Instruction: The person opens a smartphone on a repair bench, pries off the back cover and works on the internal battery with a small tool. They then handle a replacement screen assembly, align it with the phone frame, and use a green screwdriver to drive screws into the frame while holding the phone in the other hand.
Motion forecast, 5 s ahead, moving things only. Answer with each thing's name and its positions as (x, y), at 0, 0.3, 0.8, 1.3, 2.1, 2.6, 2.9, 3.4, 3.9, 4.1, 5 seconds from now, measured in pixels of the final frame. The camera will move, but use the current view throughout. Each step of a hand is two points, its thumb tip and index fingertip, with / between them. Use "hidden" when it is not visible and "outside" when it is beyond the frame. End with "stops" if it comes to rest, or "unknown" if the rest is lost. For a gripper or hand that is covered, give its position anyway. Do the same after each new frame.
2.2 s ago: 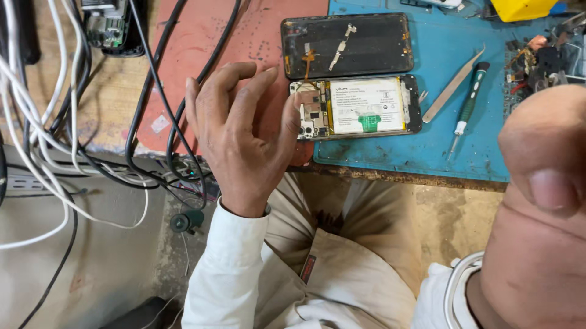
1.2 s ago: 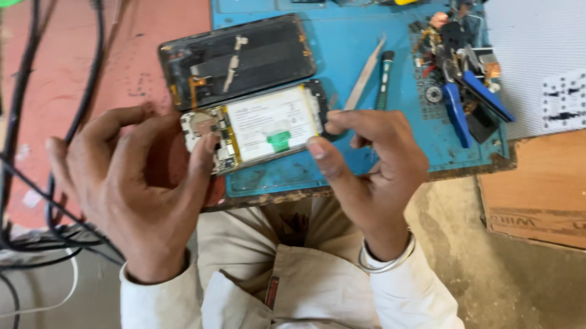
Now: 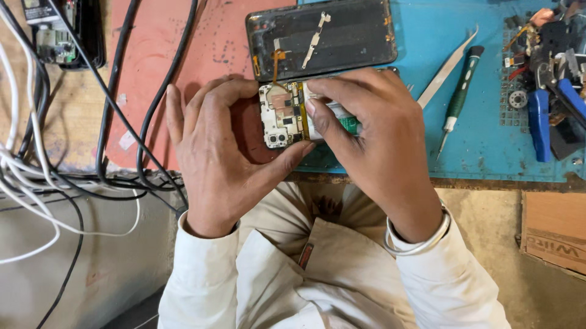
smartphone frame with circuit board: (330, 110) (330, 106) (326, 109) (332, 108) (334, 109) (325, 128) (320, 120) (321, 113) stops
left hand: (307, 146)/(250, 89) (310, 145)/(257, 85) (309, 149)/(256, 88) (311, 149)/(259, 90) (306, 154)/(261, 91) (295, 179)/(253, 104) (292, 170)/(248, 99) (293, 158)/(245, 91) (294, 162)/(248, 93) (293, 163)/(249, 96) (293, 172)/(268, 151)
right hand: (314, 110)/(317, 90) (298, 97)/(299, 82) (317, 52)/(318, 40) (540, 84)/outside outside outside outside outside (397, 114)/(406, 90) (383, 110)/(380, 76) (301, 88)/(279, 20)

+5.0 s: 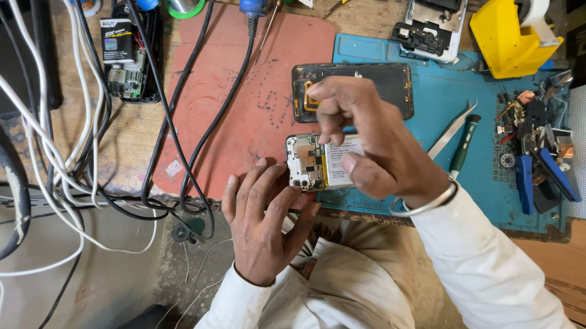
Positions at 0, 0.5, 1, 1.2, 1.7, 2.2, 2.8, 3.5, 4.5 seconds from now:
curved metal tweezers: (451, 132) (445, 138) (445, 132) (478, 115) (382, 177) (357, 189) (356, 188) (407, 202) (457, 142)
small green and white precision screwdriver: (461, 154) (461, 154) (459, 163) (469, 170) stops
left hand: (312, 206)/(294, 187) (315, 203)/(281, 177) (313, 201)/(277, 176) (313, 198)/(277, 174) (320, 196)/(278, 136) (323, 193)/(281, 138) unknown
right hand: (339, 147)/(326, 93) (452, 158)/(443, 137) (453, 146)/(446, 124) (487, 122)/(491, 95) (364, 178)/(375, 162) (338, 189)/(347, 174) (341, 192)/(349, 174) (394, 205)/(408, 187) (355, 194)/(369, 125)

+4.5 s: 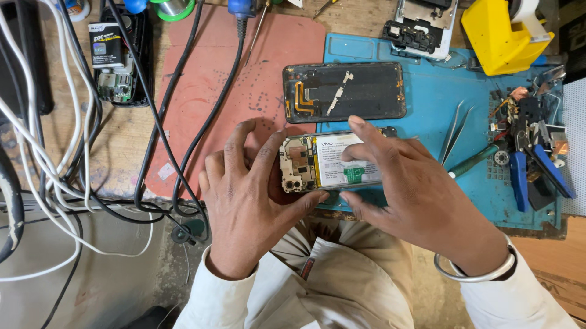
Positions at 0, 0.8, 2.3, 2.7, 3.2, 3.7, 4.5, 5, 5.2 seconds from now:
smartphone frame with circuit board: (339, 160) (339, 160) (334, 162) (306, 162) (311, 174) (303, 185) (287, 180) stops
white Vivo battery with green pull tab: (349, 159) (349, 159) (345, 158) (323, 172) (318, 181) (308, 185) (315, 206) (341, 186) (342, 185)
left hand: (323, 198)/(280, 132) (322, 197)/(280, 135) (321, 200)/(274, 139) (326, 206)/(275, 109) (305, 177)/(317, 109) (306, 190)/(329, 134) (260, 169)/(319, 147) (252, 172)/(311, 132) (251, 170)/(311, 134)
right hand: (350, 194)/(361, 125) (354, 196)/(358, 130) (369, 194)/(363, 177) (349, 212)/(352, 195) (302, 210)/(310, 215) (293, 224)/(300, 225) (318, 221)/(331, 231) (346, 198)/(346, 186) (355, 188)/(357, 186)

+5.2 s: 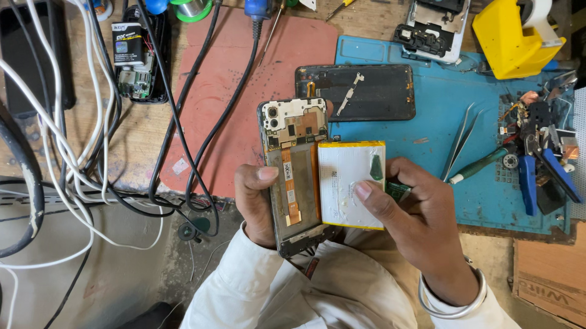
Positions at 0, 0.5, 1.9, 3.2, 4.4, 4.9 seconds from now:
smartphone frame with circuit board: (298, 177) (294, 177) (321, 176) (293, 162) (352, 137) (344, 148)
white Vivo battery with green pull tab: (352, 185) (398, 82) (370, 99) stops
left hand: (263, 167)/(322, 134) (257, 168)/(319, 128) (273, 143)/(323, 133) (236, 134)/(299, 110) (251, 142)/(297, 117) (313, 148)/(314, 128)
right hand: (365, 187)/(366, 186) (414, 100)/(423, 83) (349, 181)/(382, 90) (330, 238)/(369, 194) (415, 202)/(397, 172) (383, 222)/(375, 187)

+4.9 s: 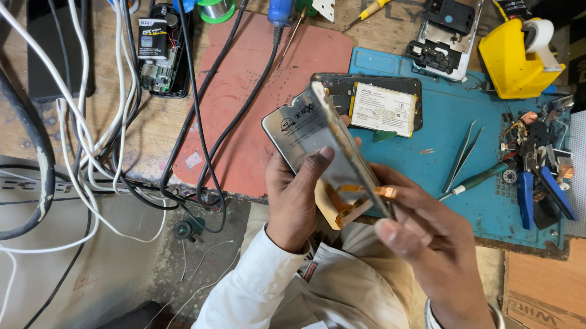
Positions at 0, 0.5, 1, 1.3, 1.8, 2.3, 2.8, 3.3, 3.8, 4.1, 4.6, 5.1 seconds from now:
smartphone frame with circuit board: (353, 154) (330, 160) (384, 139) (389, 138) (400, 153) (401, 156) (415, 150) (421, 150) (444, 150) (447, 155) (445, 154) (437, 156)
phone screen panel with orange flex cable: (313, 157) (292, 162) (324, 163) (324, 164) (329, 165) (327, 167) (315, 162) (317, 162) (200, 176) (41, 197) (187, 273) (157, 290)
left hand: (323, 152)/(324, 133) (319, 159)/(319, 144) (330, 160)/(328, 144) (332, 162)/(331, 148) (339, 154)/(346, 145) (334, 155)/(338, 148) (318, 149)/(329, 131) (308, 142)/(323, 118) (151, 144)/(168, 154) outside (171, 250)/(181, 253) (134, 296)/(148, 289)
right hand: (387, 227)/(380, 193) (348, 239)/(359, 203) (440, 194)/(425, 174) (412, 176)/(411, 156) (393, 156)/(393, 139) (397, 162)/(392, 140) (405, 155)/(400, 135) (413, 144)/(409, 126) (431, 147)/(429, 130) (435, 154)/(430, 135) (433, 156)/(432, 124) (425, 155)/(430, 126)

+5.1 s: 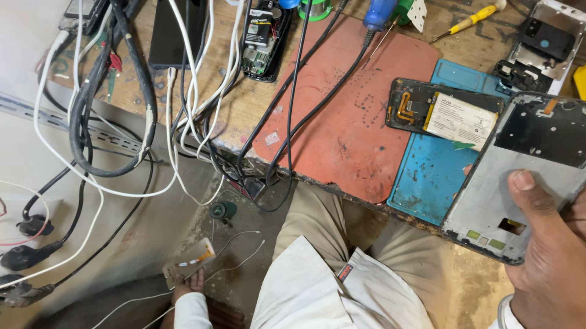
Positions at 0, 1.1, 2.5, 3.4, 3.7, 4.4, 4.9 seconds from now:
smartphone frame with circuit board: (520, 178) (468, 190) (344, 129) (324, 133) (314, 138) (336, 132) (346, 129)
small white perforated plate: (418, 14) (418, 14) hidden hidden (255, 27) (263, 28) (263, 28)
left hand: (170, 262)/(181, 259) (375, 158)/(417, 148) (298, 124)/(357, 101) (278, 145)/(330, 103) (274, 155)/(306, 112) (293, 135)/(341, 106) (301, 124)/(358, 104)
right hand: (508, 174)/(515, 147) (537, 180)/(486, 162) (421, 18)/(425, 14) (286, 28)/(287, 17) (273, 47)/(270, 45) (441, 27)/(430, 21) outside

